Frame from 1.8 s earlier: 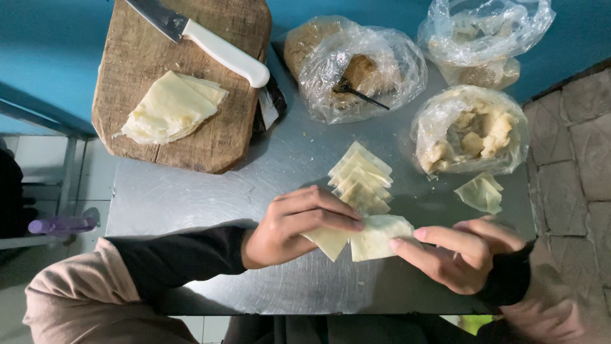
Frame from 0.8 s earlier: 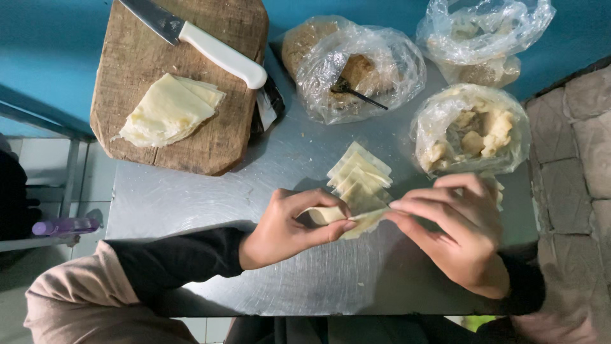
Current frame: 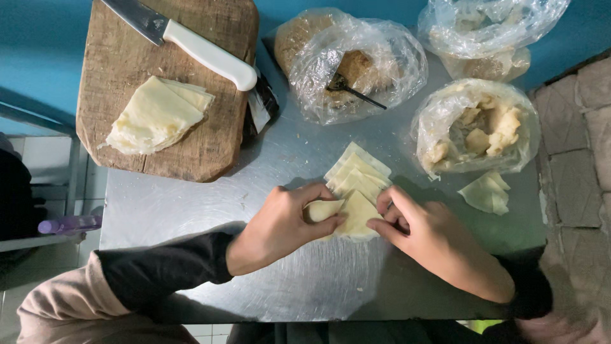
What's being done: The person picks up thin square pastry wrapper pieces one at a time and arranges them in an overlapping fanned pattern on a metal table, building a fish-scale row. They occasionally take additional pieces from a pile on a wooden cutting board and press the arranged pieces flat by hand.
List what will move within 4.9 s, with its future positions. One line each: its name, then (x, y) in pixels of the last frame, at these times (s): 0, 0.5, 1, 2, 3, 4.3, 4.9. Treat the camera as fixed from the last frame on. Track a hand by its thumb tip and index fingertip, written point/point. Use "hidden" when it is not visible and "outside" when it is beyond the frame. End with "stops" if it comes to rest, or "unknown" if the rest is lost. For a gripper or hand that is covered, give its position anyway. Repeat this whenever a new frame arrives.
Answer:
small stack of pale pastry wrappers: (323, 209) (326, 214) (325, 216) (325, 228) hidden hidden (315, 241)
thin pale pastry wrapper: (357, 215) (357, 219) (351, 216) hidden (369, 234) stops
thin pale pastry wrapper: hidden hidden hidden hidden hidden (443, 231) (382, 275)
left hand: (341, 220)/(331, 206) (342, 226)/(335, 210) (341, 233)/(334, 213) (340, 241)/(335, 226) (328, 276)/(348, 252) (356, 298)/(379, 285) (328, 227)/(339, 215)
right hand: (371, 227)/(384, 213) (373, 231)/(382, 221) (365, 252)/(362, 238) (354, 243)/(352, 232) (368, 223)/(370, 213) (454, 222)/(451, 211) (407, 264)/(404, 257)

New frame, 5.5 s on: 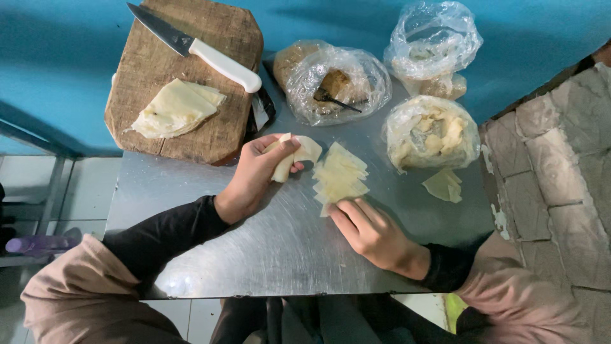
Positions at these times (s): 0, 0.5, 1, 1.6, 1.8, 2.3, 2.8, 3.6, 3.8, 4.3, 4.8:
small stack of pale pastry wrappers: (284, 161) (287, 159) (308, 187) (328, 196) (333, 203) (329, 196) (332, 199) hidden hidden hidden hidden
thin pale pastry wrapper: (340, 194) (342, 189) (350, 203) hidden hidden hidden hidden hidden hidden hidden hidden
thin pale pastry wrapper: (308, 149) (310, 147) (347, 182) (367, 206) (371, 208) (369, 191) (372, 191) (366, 208) stops
left hand: (292, 141)/(302, 141) (295, 140)/(304, 142) (327, 177)/(330, 177) (352, 206)/(347, 205) (356, 223)/(350, 209) (349, 202)/(342, 202) (352, 203)/(346, 200) (350, 216)/(334, 220) (349, 215)/(331, 220) (340, 206)/(331, 200) (342, 205)/(330, 201)
right hand: (344, 220)/(333, 206) (332, 222)/(329, 203) (357, 196)/(357, 172) (365, 213)/(358, 197) (365, 223)/(362, 201) (378, 194)/(375, 184) (385, 189)/(382, 178) (377, 211)/(381, 191) (376, 213)/(381, 195) (390, 203)/(392, 192) (388, 205)/(391, 200)

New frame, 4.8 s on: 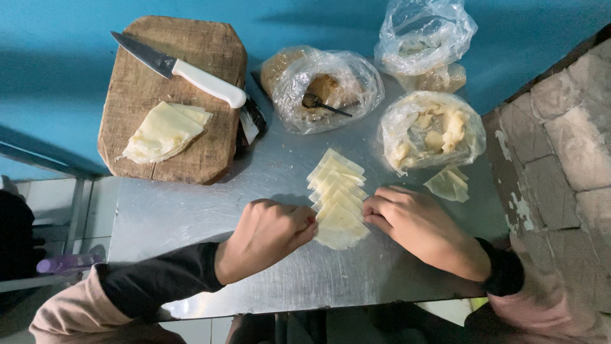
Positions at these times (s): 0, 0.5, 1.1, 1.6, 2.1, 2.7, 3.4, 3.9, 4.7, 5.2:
small stack of pale pastry wrappers: hidden hidden hidden (301, 219) (326, 227) (331, 234) (340, 220) (344, 222) (343, 229) (341, 224)
left hand: (315, 227)/(303, 223) (319, 242)/(312, 228) (312, 250)/(319, 239) (322, 211)/(333, 207) (317, 202)/(346, 191) (316, 227)/(340, 216) (330, 237)/(322, 252) (341, 250)/(341, 247) (331, 256)/(334, 234) (338, 248)/(333, 233)
right hand: (369, 222)/(372, 215) (367, 240)/(375, 224) (370, 245)/(374, 235) (366, 245)/(362, 232) (345, 257)/(342, 237) (348, 252)/(342, 236) (346, 248)/(353, 230) (352, 243)/(355, 226) (346, 254)/(351, 240) (356, 247)/(348, 230)

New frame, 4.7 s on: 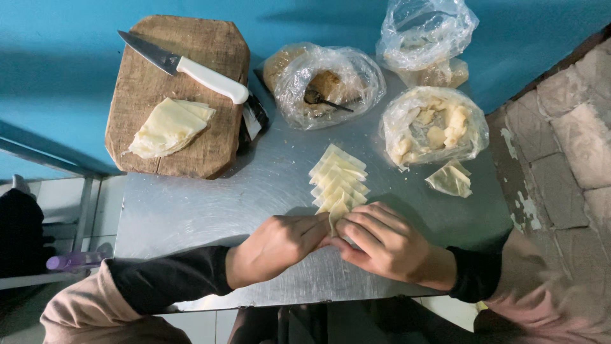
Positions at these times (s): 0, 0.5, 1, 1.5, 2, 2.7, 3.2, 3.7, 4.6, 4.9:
small stack of pale pastry wrappers: (336, 218) (333, 212) (330, 212) (326, 197) (317, 171) (306, 171) hidden hidden hidden hidden
thin pale pastry wrapper: hidden hidden hidden (351, 193) (364, 165) (383, 155) (325, 211) (331, 216) (346, 210) (348, 216)
left hand: (324, 245)/(327, 223) (331, 236)/(325, 222) (325, 218)/(322, 219) (318, 198)/(323, 209) (294, 168)/(303, 192) (296, 168)/(301, 153) (331, 245)/(339, 223) (331, 246)/(339, 227) (341, 230)/(336, 192) (336, 222)/(335, 201)
right hand: (338, 243)/(344, 228) (349, 235)/(341, 218) (345, 218)/(345, 202) (354, 200)/(356, 199) (385, 162)/(393, 163) (398, 151)/(402, 147) (349, 249)/(343, 227) (359, 224)/(344, 207) (372, 206)/(362, 193) (369, 207)/(357, 200)

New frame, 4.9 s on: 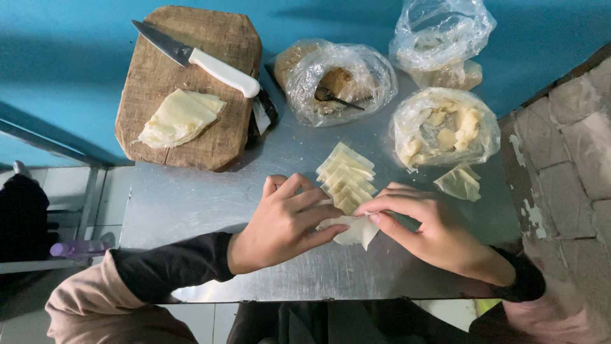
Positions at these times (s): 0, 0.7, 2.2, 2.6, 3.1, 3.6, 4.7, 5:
small stack of pale pastry wrappers: hidden hidden (338, 215) (346, 225) (344, 200) (342, 225) (346, 229) (347, 231)
thin pale pastry wrapper: (353, 229) (342, 220) (350, 237) (350, 237) (350, 237) hidden hidden hidden
left hand: (340, 232)/(340, 211) (311, 230)/(315, 221) (332, 221)/(335, 180) (338, 220)/(347, 203) (329, 199)/(345, 186) (328, 208)/(345, 209) (328, 250)/(324, 239) (328, 251)/(318, 243)
right hand: (374, 218)/(362, 211) (370, 237)/(365, 230) (368, 231)/(354, 187) (372, 228)/(359, 208) (360, 237)/(354, 211) (362, 231)/(355, 224) (378, 255)/(361, 246) (378, 257)/(363, 248)

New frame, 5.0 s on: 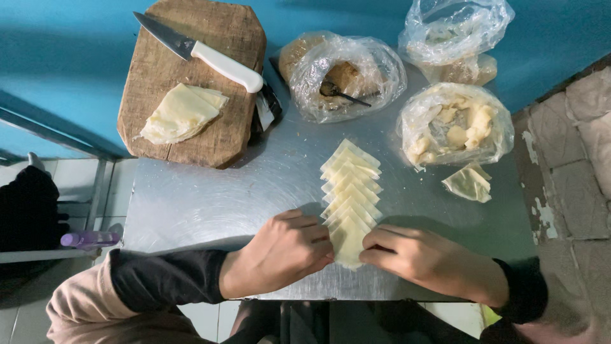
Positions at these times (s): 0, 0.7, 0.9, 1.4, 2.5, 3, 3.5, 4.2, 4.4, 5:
small stack of pale pastry wrappers: (349, 242) (355, 238) (379, 232) stops
left hand: (330, 262)/(319, 254) (333, 272)/(330, 253) (322, 253)/(339, 239) (323, 229)/(339, 233) (329, 256)/(354, 253) (338, 254)/(361, 239) (339, 256)/(360, 241) (345, 253)/(361, 241) stops
right hand: (382, 269)/(366, 259) (380, 275)/(370, 260) (393, 260)/(375, 249) (463, 104)/(449, 90) (479, 137)/(457, 132) (399, 218)/(373, 222) (392, 225)/(365, 219) (397, 233)/(367, 223) (398, 232)/(370, 221) (465, 157)/(439, 155)

